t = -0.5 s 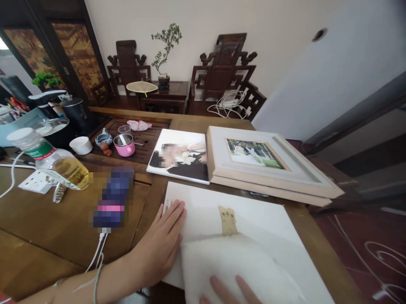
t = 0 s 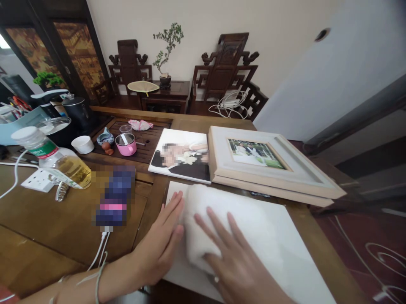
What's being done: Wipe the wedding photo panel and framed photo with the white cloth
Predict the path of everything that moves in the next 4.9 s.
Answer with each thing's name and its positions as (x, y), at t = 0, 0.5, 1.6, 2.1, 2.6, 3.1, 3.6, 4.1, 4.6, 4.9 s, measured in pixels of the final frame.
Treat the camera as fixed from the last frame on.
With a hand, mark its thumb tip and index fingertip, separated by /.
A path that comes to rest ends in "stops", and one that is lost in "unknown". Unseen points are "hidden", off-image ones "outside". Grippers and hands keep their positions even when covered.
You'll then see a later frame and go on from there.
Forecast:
white cloth: (228, 228) hidden hidden (292, 243) (310, 262) outside (259, 248) (251, 230) (256, 297) (236, 218)
left hand: (180, 229)/(186, 201) (185, 239)/(197, 215) (185, 238)/(199, 213) (185, 240)/(198, 215) (186, 240)/(200, 217) (187, 241)/(198, 218) (187, 242)/(200, 219) (188, 242)/(199, 220) (186, 239)/(197, 218) (182, 237)/(198, 218)

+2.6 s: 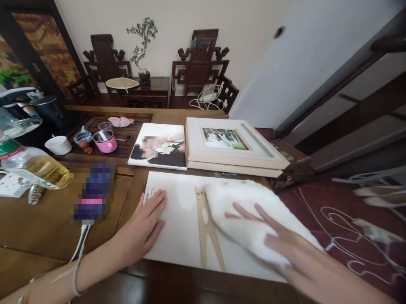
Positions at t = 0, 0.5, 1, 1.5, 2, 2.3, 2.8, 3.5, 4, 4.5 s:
white cloth: (257, 220) (250, 270) (221, 217) (215, 203) (218, 256) (203, 195) (204, 215) (202, 228) (183, 189) (264, 226)
right hand: (264, 239)/(247, 241) outside (226, 256)/(210, 254) (222, 238)/(201, 231) (210, 300)/(198, 298) (196, 231)/(180, 220) (200, 252)/(183, 241) (224, 265)/(197, 261) (185, 205)/(168, 200) (274, 262)/(247, 257)

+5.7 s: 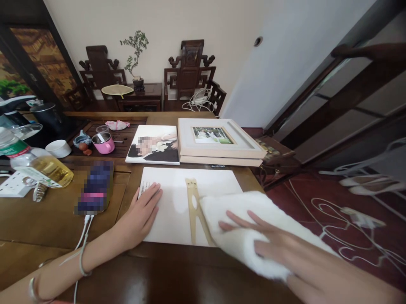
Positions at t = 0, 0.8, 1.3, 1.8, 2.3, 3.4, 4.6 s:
white cloth: (257, 228) (243, 221) (209, 224) (198, 182) (210, 245) (190, 187) (187, 179)
left hand: (156, 208)/(166, 192) (157, 207)/(165, 191) (157, 208)/(166, 190) (156, 208)/(166, 190) (154, 208)/(165, 192) (148, 198)/(157, 181) (155, 208)/(166, 194)
right hand: (279, 268)/(234, 251) (259, 251)/(223, 228) (210, 253)/(198, 256) (205, 207)/(183, 202) (221, 279)/(204, 293) (180, 213)/(168, 207) (191, 183)/(177, 182)

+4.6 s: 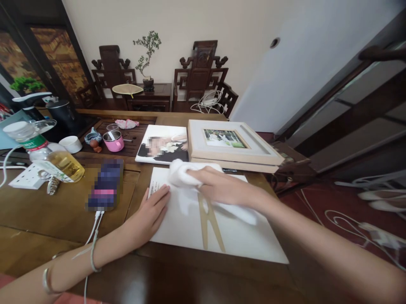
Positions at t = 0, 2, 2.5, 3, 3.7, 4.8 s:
white cloth: (200, 182) (248, 201) (249, 213) (232, 252) (213, 240) (205, 218)
right hand: (204, 186)/(188, 184) (259, 231)/(237, 228) (264, 247)/(231, 230) (224, 279)/(217, 293) (195, 276)/(192, 276) (229, 254)/(200, 252)

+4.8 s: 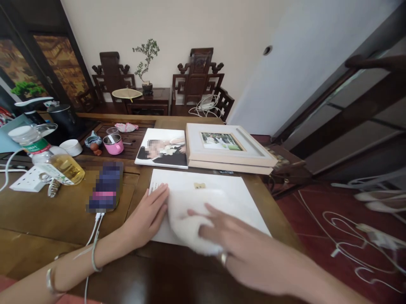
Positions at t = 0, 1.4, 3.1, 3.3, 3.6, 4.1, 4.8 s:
white cloth: (203, 218) (258, 235) hidden (257, 237) (221, 188) (232, 253) (217, 244)
right hand: (226, 252)/(198, 250) (277, 280)/(253, 268) unknown

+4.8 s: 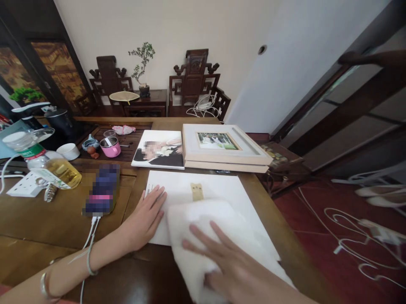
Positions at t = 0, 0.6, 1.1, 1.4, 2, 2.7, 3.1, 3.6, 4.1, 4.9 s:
white cloth: (213, 245) (195, 189) (200, 210) (182, 190) (186, 187) (238, 192) (262, 240) (231, 187) hidden hidden
left hand: (162, 212)/(170, 195) (162, 211)/(169, 193) (159, 211)/(169, 194) (156, 202)/(161, 181) (160, 210)/(168, 192) stops
right hand: (218, 281)/(208, 290) (193, 220)/(178, 211) (212, 242)/(190, 233) (174, 223)/(164, 212) (186, 193)/(178, 196) (242, 207)/(226, 203) (286, 286)/(257, 271) (234, 207)/(222, 209) unknown

